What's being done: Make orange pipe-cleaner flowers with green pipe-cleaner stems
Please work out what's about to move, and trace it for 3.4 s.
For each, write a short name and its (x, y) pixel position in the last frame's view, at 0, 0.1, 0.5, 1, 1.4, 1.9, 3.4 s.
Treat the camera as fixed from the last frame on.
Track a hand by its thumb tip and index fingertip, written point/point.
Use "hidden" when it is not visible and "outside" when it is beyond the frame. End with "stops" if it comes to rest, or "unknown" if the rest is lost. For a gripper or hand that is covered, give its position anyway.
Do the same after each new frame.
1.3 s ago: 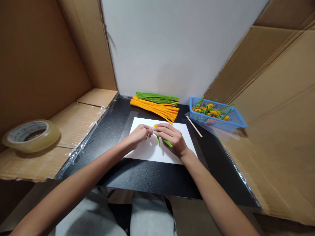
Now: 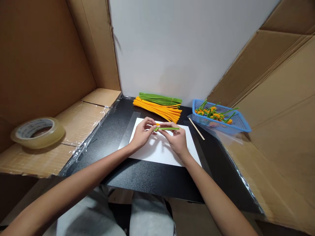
left hand: (159, 126)/(155, 125) (159, 126)/(157, 125) (160, 129)/(160, 129) (161, 128)/(158, 126) (160, 125)/(154, 123) (158, 125)/(156, 126) (161, 129)/(159, 125)
right hand: (158, 130)/(160, 125) (160, 128)/(163, 124) (163, 125)/(166, 122) (162, 126)/(161, 121) (159, 129)/(157, 124) (159, 130)/(154, 124) (163, 129)/(157, 127)

